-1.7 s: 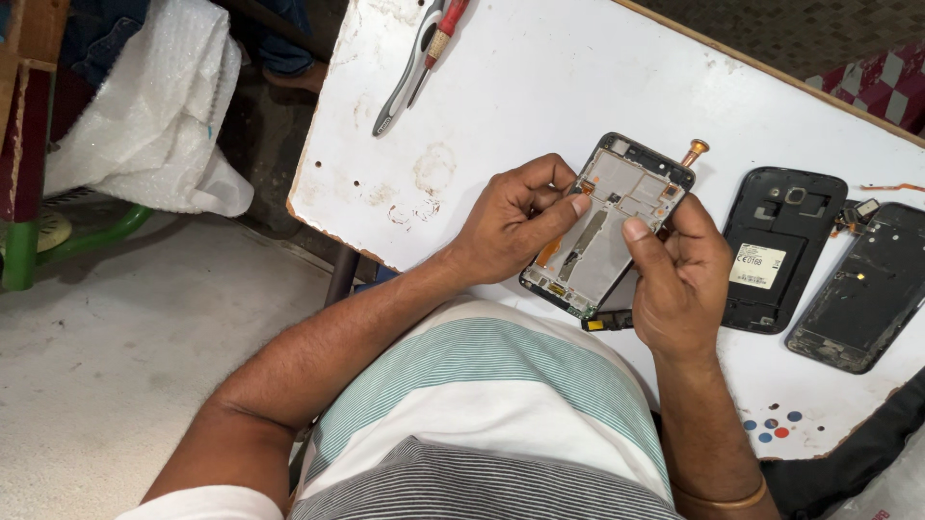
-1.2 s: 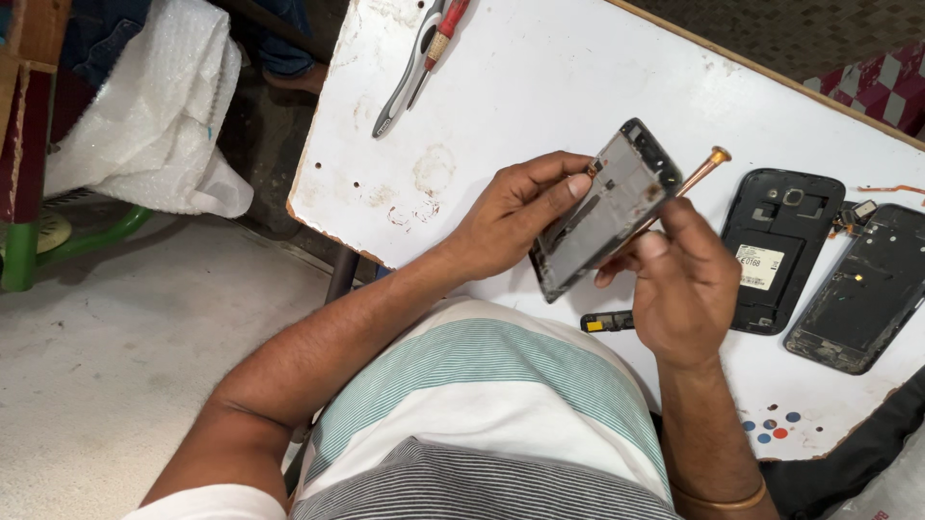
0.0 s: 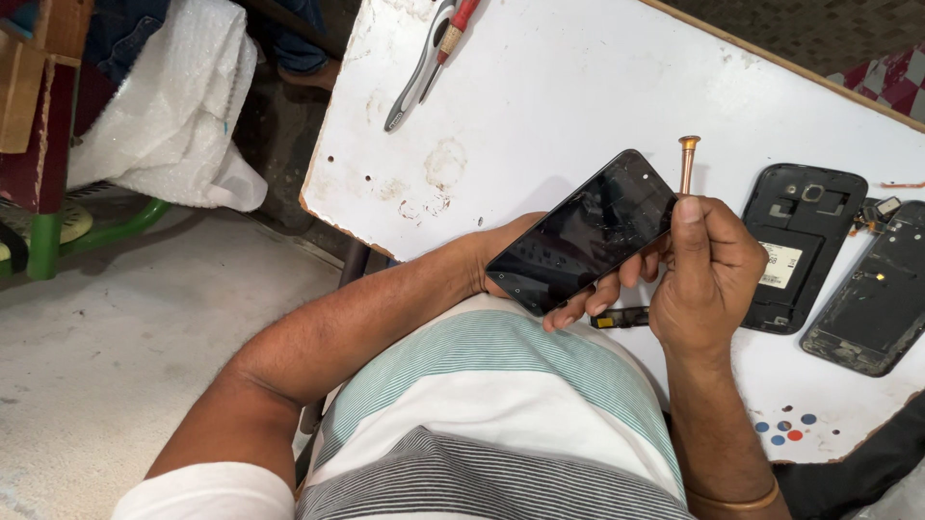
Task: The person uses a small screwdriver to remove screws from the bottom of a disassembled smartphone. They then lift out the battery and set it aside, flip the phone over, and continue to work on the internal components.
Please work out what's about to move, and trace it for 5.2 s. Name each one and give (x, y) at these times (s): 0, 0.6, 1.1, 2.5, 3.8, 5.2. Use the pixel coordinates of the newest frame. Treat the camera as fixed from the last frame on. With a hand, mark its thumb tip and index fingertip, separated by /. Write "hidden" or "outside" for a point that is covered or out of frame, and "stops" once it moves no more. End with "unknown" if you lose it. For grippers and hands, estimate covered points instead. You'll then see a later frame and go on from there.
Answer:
disassembled smartphone with cracked screen: (581, 233) (580, 214) (560, 201) (506, 164) (590, 191) (639, 185)
small copper-colored screwdriver: (685, 181) (681, 183) (668, 189) (662, 213) (764, 217) (708, 189)
left hand: (603, 244)/(625, 280) (587, 210)/(617, 255) (568, 180)/(606, 235) (521, 141)/(567, 189) (586, 140)/(606, 174) (604, 163)/(623, 123)
right hand: (692, 207)/(650, 233) (672, 202)/(639, 197) (652, 213)/(630, 193) (618, 239)/(621, 218) (718, 242)/(708, 217) (660, 216)/(660, 220)

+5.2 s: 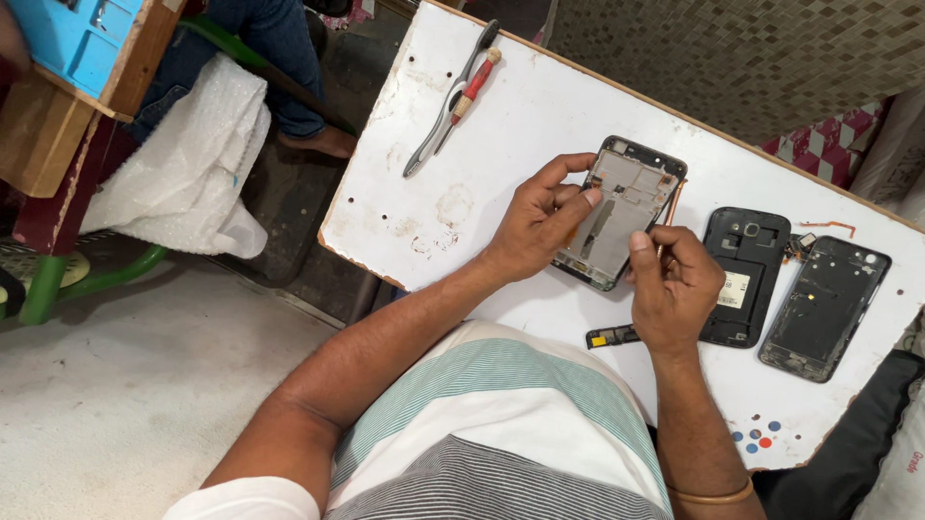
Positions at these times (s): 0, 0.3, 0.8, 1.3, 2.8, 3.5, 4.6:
small copper-colored screwdriver: (672, 215) (681, 213) (682, 214) (685, 212) (677, 243) (650, 260) (633, 272)
left hand: (591, 197)/(602, 168) (592, 199)/(604, 172) (586, 192)/(603, 171) (603, 217)/(609, 163) (606, 189)/(591, 220) (595, 183)/(608, 186) (600, 193)/(601, 209)
right hand: (638, 237)/(637, 242) (657, 234)/(652, 243) (656, 235)/(653, 243) (661, 232)/(656, 242) (651, 248)/(676, 217) (629, 250)/(629, 230) (607, 249)/(611, 243)

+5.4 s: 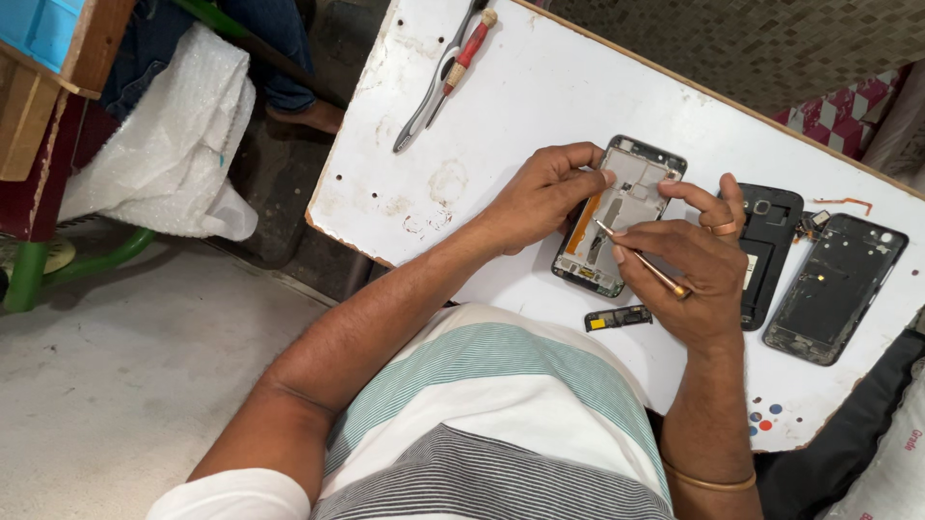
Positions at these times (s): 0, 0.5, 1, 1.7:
small copper-colored screwdriver: (643, 261) (648, 252) (655, 243) (658, 246)
left hand: (608, 175)/(613, 190) (615, 182)/(622, 200) (605, 211)/(631, 180) (601, 215)/(634, 175)
right hand: (614, 247)/(617, 242) (617, 240)/(623, 233) (624, 234)/(633, 227) (621, 233)/(631, 225)

